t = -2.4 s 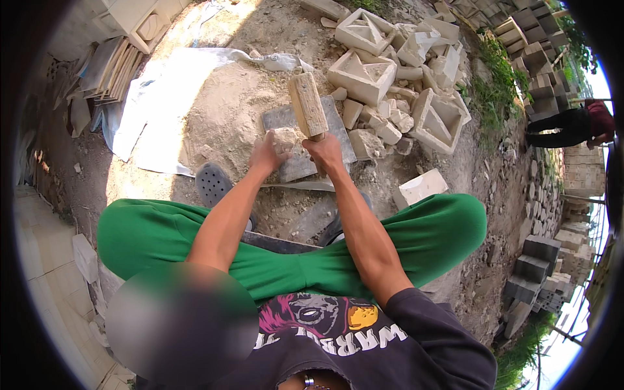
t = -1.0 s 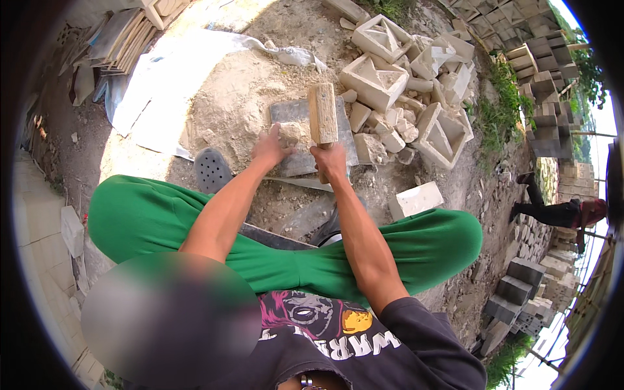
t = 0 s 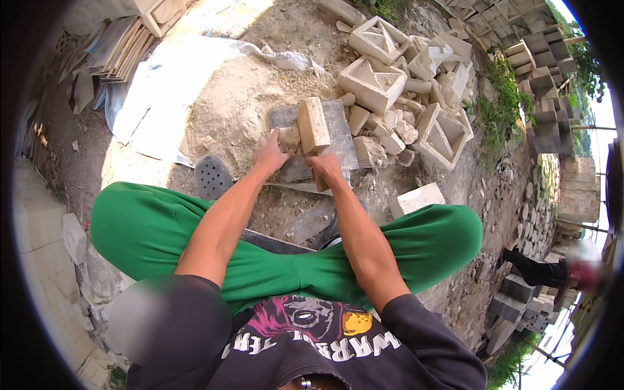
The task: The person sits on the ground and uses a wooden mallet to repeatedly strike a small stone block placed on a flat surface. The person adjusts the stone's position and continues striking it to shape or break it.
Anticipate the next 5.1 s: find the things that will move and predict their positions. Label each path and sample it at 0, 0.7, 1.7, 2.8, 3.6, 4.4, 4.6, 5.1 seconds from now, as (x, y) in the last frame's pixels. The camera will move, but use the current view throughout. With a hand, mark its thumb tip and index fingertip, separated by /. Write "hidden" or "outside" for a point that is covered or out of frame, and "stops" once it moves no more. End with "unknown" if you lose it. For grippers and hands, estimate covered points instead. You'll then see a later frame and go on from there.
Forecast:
wooden mallet: (314, 131) (313, 113) (315, 116) (305, 122) (310, 131) (320, 113) (311, 130) (313, 130)
left hand: (293, 156)/(276, 130) (288, 155)/(276, 127) (282, 154)/(278, 126) (282, 153)/(276, 125) (288, 155)/(280, 124) (292, 156)/(274, 129) (296, 155)/(277, 127) (280, 153)/(280, 125)

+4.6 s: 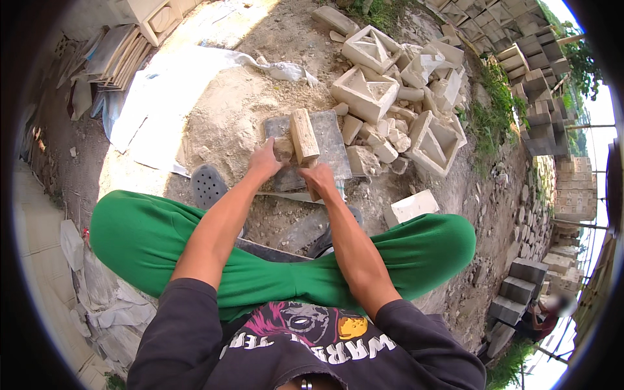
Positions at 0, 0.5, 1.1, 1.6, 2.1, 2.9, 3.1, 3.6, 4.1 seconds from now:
wooden mallet: (304, 140) (306, 140) (301, 134) (306, 128) (310, 129) (305, 140) (313, 127) (305, 133) (305, 137)
left hand: (290, 165)/(270, 138) (274, 163)/(273, 136) (274, 168)/(266, 141) (273, 164)/(268, 139) (275, 164)/(269, 139) (274, 165)/(270, 139) (277, 166)/(271, 139) (273, 167)/(266, 139) (272, 166)/(272, 136)
right hand: (302, 173)/(309, 178) (302, 170)/(309, 175) (298, 166)/(304, 173) (301, 162)/(306, 166) (304, 165)/(309, 169) (303, 172)/(309, 176) (304, 161)/(310, 165) (295, 165)/(302, 167) (299, 170)/(305, 173)

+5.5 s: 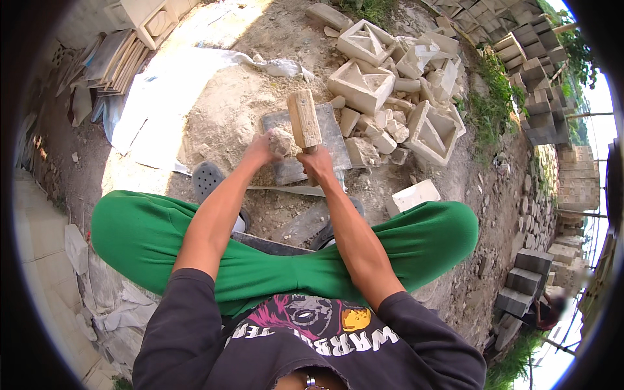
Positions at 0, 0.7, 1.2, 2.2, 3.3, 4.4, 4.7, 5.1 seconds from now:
left hand: (280, 159)/(270, 129) (283, 160)/(271, 131) (283, 161)/(270, 132) (274, 163)/(267, 133) stops

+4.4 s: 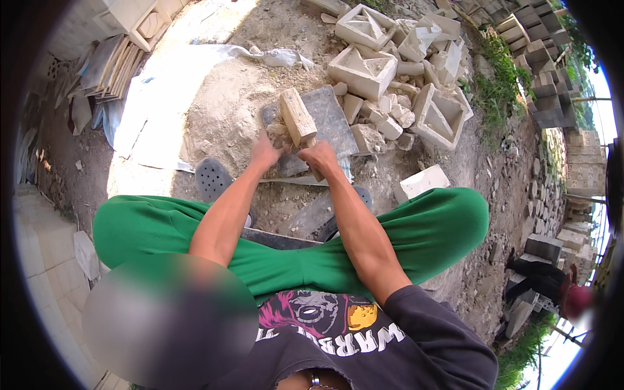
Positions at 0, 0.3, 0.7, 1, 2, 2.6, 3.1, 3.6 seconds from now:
wooden mallet: (299, 121) (304, 103) (299, 104) (295, 123) (299, 128) (303, 116) (307, 115) (306, 107)
right hand: (304, 154)/(312, 156) (300, 138)/(306, 140) (300, 139)/(306, 140) (299, 156)/(305, 160) (300, 162)/(307, 168) (301, 153)/(306, 157) (303, 150)/(310, 153) (301, 143)/(308, 149)

